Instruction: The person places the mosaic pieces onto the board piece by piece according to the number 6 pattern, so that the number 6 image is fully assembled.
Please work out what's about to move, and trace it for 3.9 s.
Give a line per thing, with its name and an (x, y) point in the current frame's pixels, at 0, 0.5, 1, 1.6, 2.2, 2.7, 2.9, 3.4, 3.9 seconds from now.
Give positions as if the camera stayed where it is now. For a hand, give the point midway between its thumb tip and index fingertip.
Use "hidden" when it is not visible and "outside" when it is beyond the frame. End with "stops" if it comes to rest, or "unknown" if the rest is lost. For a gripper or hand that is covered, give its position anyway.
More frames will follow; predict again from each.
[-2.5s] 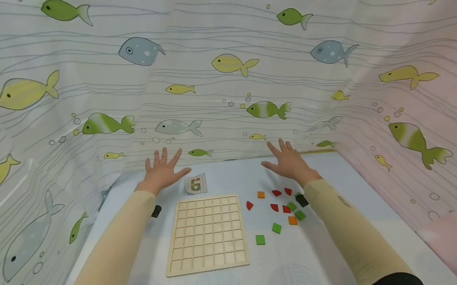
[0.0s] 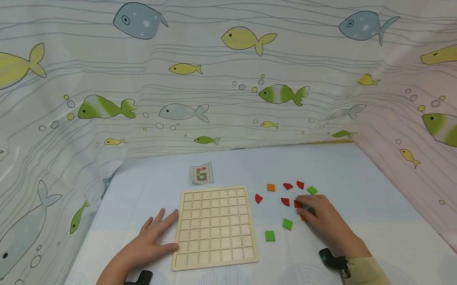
red quarter-circle tile: (298, 204) (297, 203) (297, 201) (278, 198) (250, 195) (230, 197) (228, 198) (224, 202) (223, 203)
right hand: (294, 207) (293, 208) (293, 206) (273, 203) (244, 201) (225, 203) (222, 205) (218, 208) (220, 208)

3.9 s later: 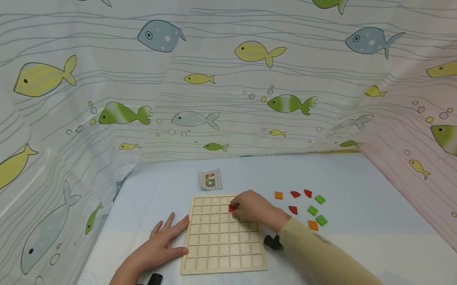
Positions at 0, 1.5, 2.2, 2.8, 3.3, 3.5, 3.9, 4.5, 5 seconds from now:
orange square tile: (313, 226) hidden (313, 225) (310, 223) (297, 214) (286, 208) (267, 206) (242, 203) (228, 207)
right hand: (229, 213) (296, 223) (309, 228) (306, 226) (292, 218) (282, 212) (262, 208) (236, 207) (222, 210)

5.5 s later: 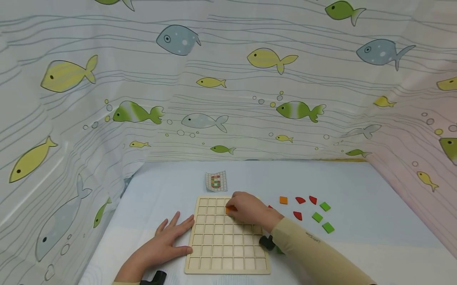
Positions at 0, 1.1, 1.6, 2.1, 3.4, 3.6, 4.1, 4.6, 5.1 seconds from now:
red quarter-circle tile: (271, 207) (271, 207) (271, 207) (271, 207) (270, 211) (269, 211) (270, 210) (261, 206) (248, 204)
right hand: (223, 213) (229, 212) (249, 209) (271, 210) (266, 212) (266, 214) (267, 212) (258, 209) (244, 207)

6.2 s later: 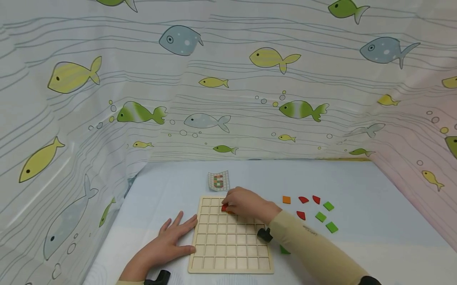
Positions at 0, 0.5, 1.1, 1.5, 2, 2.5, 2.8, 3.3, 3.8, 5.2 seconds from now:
green square tile: (284, 250) (284, 250) (284, 250) (284, 250) (284, 250) (284, 250) (284, 250) (284, 250) (286, 245) (278, 231)
right hand: (220, 210) (217, 214) (218, 212) (235, 211) (261, 220) (273, 231) (278, 237) (280, 243) (281, 249) (273, 235)

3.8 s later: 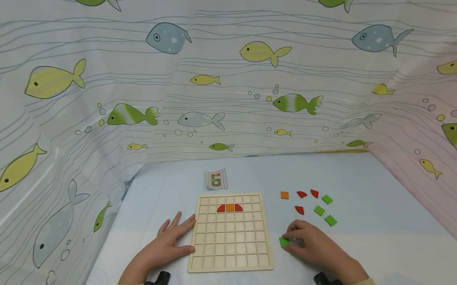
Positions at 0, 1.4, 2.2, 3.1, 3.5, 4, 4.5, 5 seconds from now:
green square tile: (284, 241) (276, 228) (245, 216) (223, 216) stops
right hand: (280, 246) (271, 232) (240, 219) (219, 220) (215, 221) (218, 225) (225, 220) (250, 214)

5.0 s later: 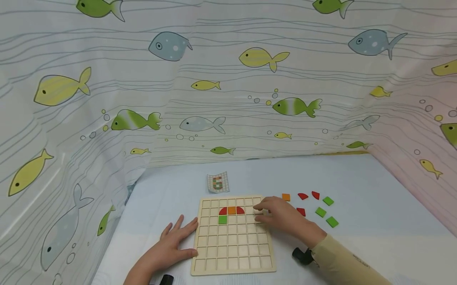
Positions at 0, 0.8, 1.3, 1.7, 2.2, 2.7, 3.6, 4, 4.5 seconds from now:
orange square tile: (286, 197) (286, 197) (286, 197) (286, 199) (284, 200) (280, 200) (255, 210) (242, 217) (227, 223)
right hand: (251, 216) (274, 203) (281, 200) (282, 202) (281, 202) (277, 204) (251, 213) (237, 219) (223, 227)

